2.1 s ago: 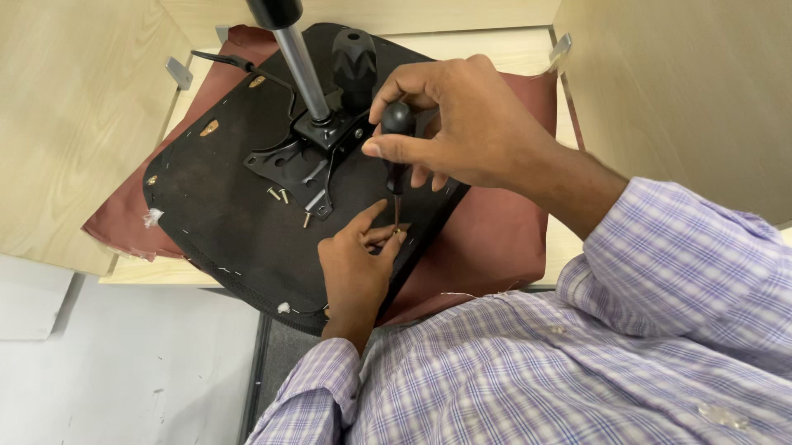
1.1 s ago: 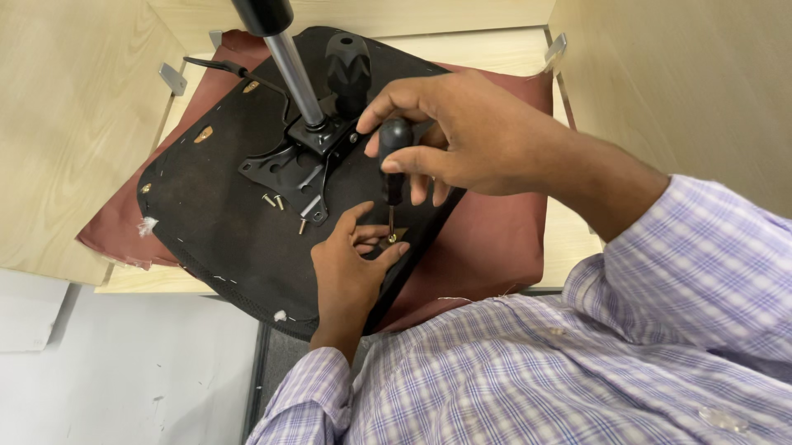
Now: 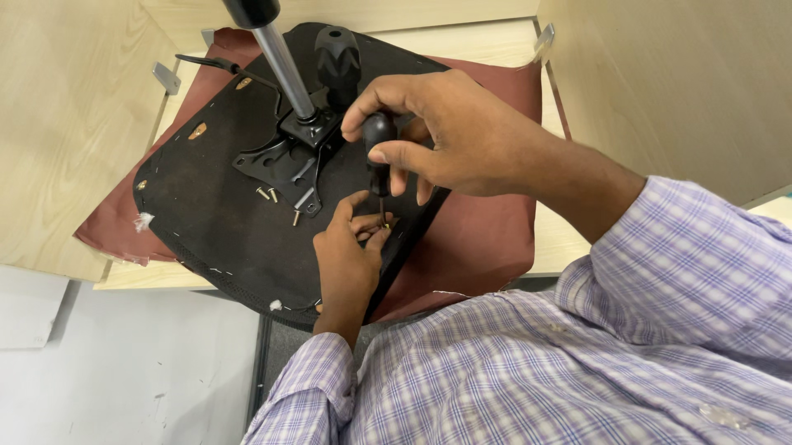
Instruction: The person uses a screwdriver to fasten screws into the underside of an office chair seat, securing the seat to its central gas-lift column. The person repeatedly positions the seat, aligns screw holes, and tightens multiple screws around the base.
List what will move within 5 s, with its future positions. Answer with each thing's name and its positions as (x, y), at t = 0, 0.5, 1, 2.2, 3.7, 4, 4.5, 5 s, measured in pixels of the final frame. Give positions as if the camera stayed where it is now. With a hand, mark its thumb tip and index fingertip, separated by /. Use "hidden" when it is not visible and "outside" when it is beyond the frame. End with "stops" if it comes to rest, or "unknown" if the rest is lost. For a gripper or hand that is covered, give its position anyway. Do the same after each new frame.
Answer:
right hand: (376, 156)/(357, 136) (392, 150)/(373, 126) (358, 161)/(362, 131) (338, 164)/(380, 124) (385, 140)/(378, 109) (372, 152)/(399, 121) (376, 165)/(397, 130) (365, 150)/(366, 120)

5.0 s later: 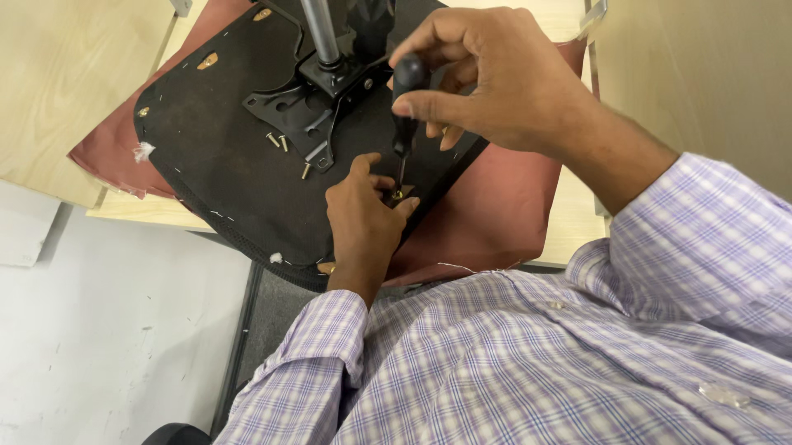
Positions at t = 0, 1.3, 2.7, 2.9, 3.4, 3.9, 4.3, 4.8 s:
black-handled screwdriver: (406, 126) (412, 134) (403, 127) (419, 125) (428, 121) (414, 128) (409, 130) (410, 123)
left hand: (412, 199)/(378, 159) (409, 192)/(382, 158) (406, 160)/(416, 159) (418, 162)/(413, 151) (426, 169)/(416, 151) (422, 165)/(414, 153) (412, 163)/(413, 169) (412, 172)/(416, 174)
right hand: (397, 102)/(401, 67) (396, 113)/(433, 85) (416, 115)/(392, 75) (418, 104)/(437, 64) (428, 92)/(447, 66) (402, 109)/(417, 62) (416, 117)/(392, 79) (422, 105)/(383, 65)

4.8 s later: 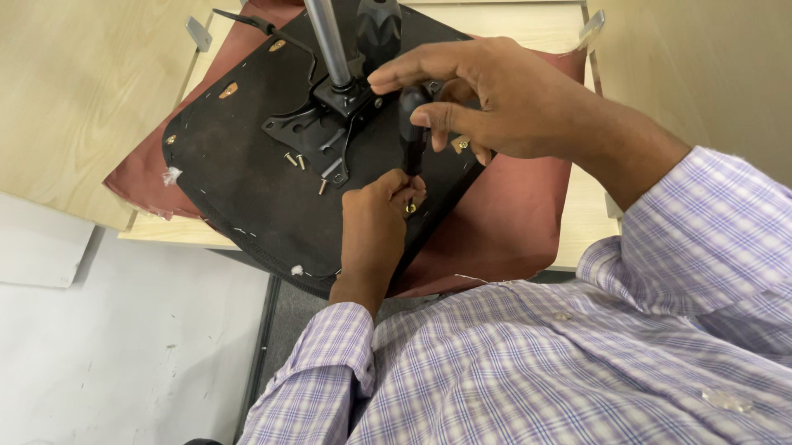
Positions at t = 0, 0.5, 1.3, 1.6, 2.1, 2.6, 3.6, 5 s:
black-handled screwdriver: (412, 137) (407, 143) (417, 144) (425, 146) (415, 145) (424, 155) (414, 145) (421, 145)
right hand: (422, 120)/(385, 84) (418, 137)/(389, 107) (410, 131)/(409, 105) (415, 126)/(425, 93) (412, 121)/(405, 118) (396, 128)/(403, 122) (399, 140)/(390, 122) (410, 132)/(395, 119)

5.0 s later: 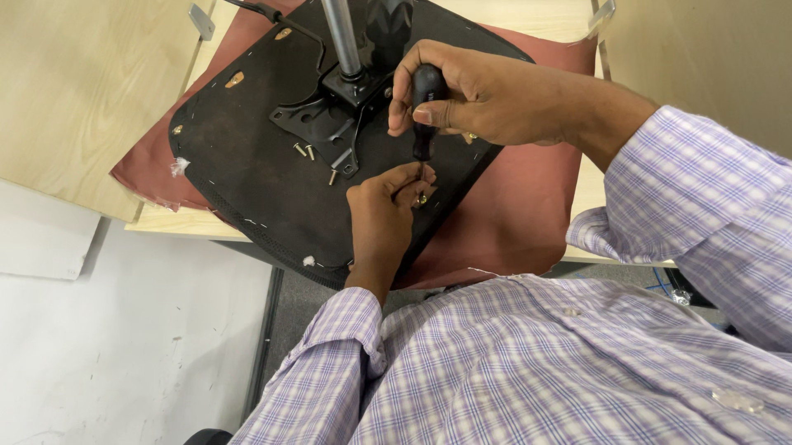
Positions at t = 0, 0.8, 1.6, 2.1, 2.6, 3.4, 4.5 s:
black-handled screwdriver: (424, 130) (421, 136) (428, 134) (432, 136) (428, 138) (433, 138) (515, 203)
black chair seat: (332, 132) (332, 132) (332, 132) (332, 132) (332, 132) (332, 132) (396, 140)
gas-lift column with mounting plate: (351, 75) (351, 75) (351, 75) (351, 75) (351, 75) (351, 75) (396, 73)
brass screw: (422, 199) (421, 201) (420, 206) (423, 207) (425, 203) (419, 198) (450, 172)
left hand: (422, 179)/(426, 167) (418, 180)/(428, 176) (426, 182)/(432, 176) (426, 184)/(434, 180) (423, 179)/(432, 175) (420, 177)/(428, 170) (331, 248)/(356, 277)
right hand: (414, 116)/(399, 103) (416, 133)/(401, 121) (430, 121)/(407, 100) (436, 123)/(411, 107) (431, 128)/(411, 122) (427, 118)/(428, 97) (493, 175)/(493, 196)

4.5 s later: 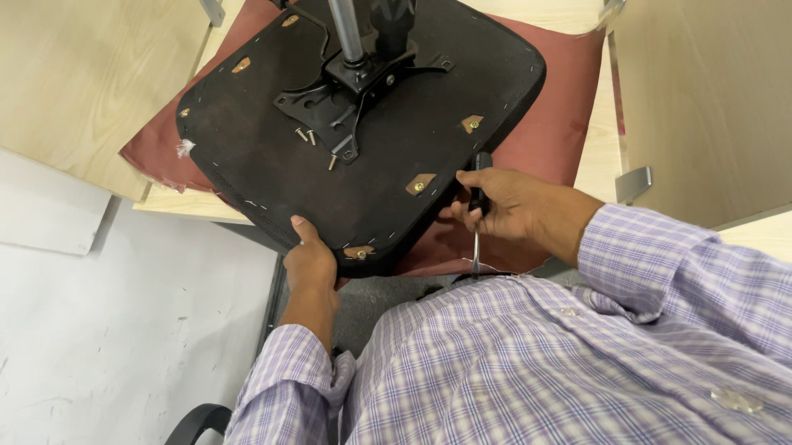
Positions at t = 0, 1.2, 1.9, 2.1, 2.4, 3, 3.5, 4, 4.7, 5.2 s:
black-handled screwdriver: (479, 203) (458, 193) (316, 164) (318, 156) (314, 163) (427, 182) (381, 133) (351, 120) (366, 133) (512, 154)
black chair seat: (353, 124) (294, 115) (299, 120) (299, 120) (299, 120) (299, 120) (299, 120) (299, 120) (316, 111) (359, 105)
gas-lift column with mounting plate: (355, 62) (292, 60) (287, 70) (287, 70) (287, 70) (287, 70) (273, 56) (233, 55) (237, 45) (221, 47)
left hand: (296, 215)/(323, 249) (344, 224)/(373, 242) (298, 190)/(300, 162) (288, 180)/(293, 158) (283, 185)/(288, 173) (254, 163)/(246, 127) (283, 94)/(286, 89) (268, 114)/(267, 110) (255, 87)/(251, 90) (241, 128)/(255, 143)
right hand: (461, 172)/(458, 193) (438, 175)/(447, 182) (309, 166)/(317, 152) (310, 169)/(318, 155) (303, 171)/(312, 157) (407, 165)/(418, 157) (359, 139)/(373, 137) (336, 118)/(358, 118) (349, 136)/(365, 129) (488, 149)/(490, 156)

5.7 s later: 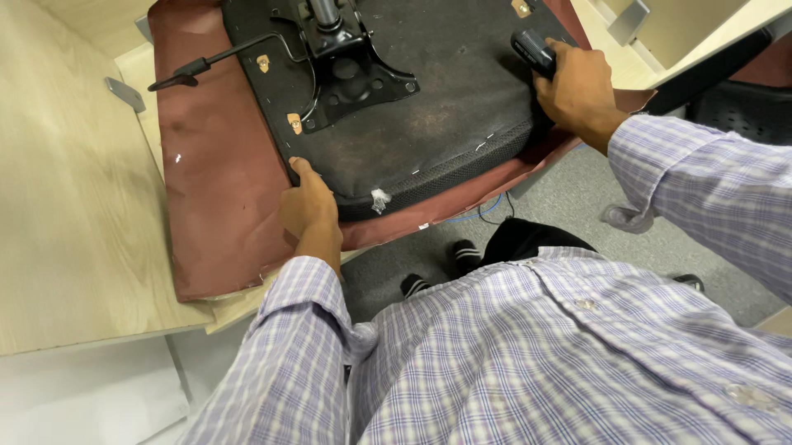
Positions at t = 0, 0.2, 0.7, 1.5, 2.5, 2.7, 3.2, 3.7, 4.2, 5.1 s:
black-handled screwdriver: (544, 64) (543, 66) (553, 54) (572, 56) (521, 47) (506, 55) (516, 62) (566, 56) (546, 65) (537, 67)
black chair seat: (390, 68) (385, 74) (381, 78) (392, 83) (392, 90) (392, 90) (392, 90) (395, 58) (416, 45) (412, 70)
gas-lift column with mounting plate: (329, 26) (329, 26) (329, 26) (329, 26) (329, 26) (329, 26) (329, 26) (329, 26) (329, 26) outside
brass screw: hidden hidden hidden hidden hidden (462, 64) outside stops
left hand: (294, 156)/(315, 188) (299, 141)/(308, 184) (298, 142)/(314, 178) (253, 172)/(251, 204) (355, 197)/(325, 189) (437, 147)/(412, 127) (460, 139)/(439, 110) (354, 165)/(328, 149) (348, 41)/(295, 21) outside
right hand: (542, 77)/(547, 40) (541, 78)/(549, 47) (543, 66)/(564, 59) (538, 52)/(560, 92) (504, 30)/(497, 37) (488, 35)/(476, 41) (492, 64)/(488, 76) (548, 67)/(560, 88) (536, 86)/(559, 74) (526, 78)/(550, 73)

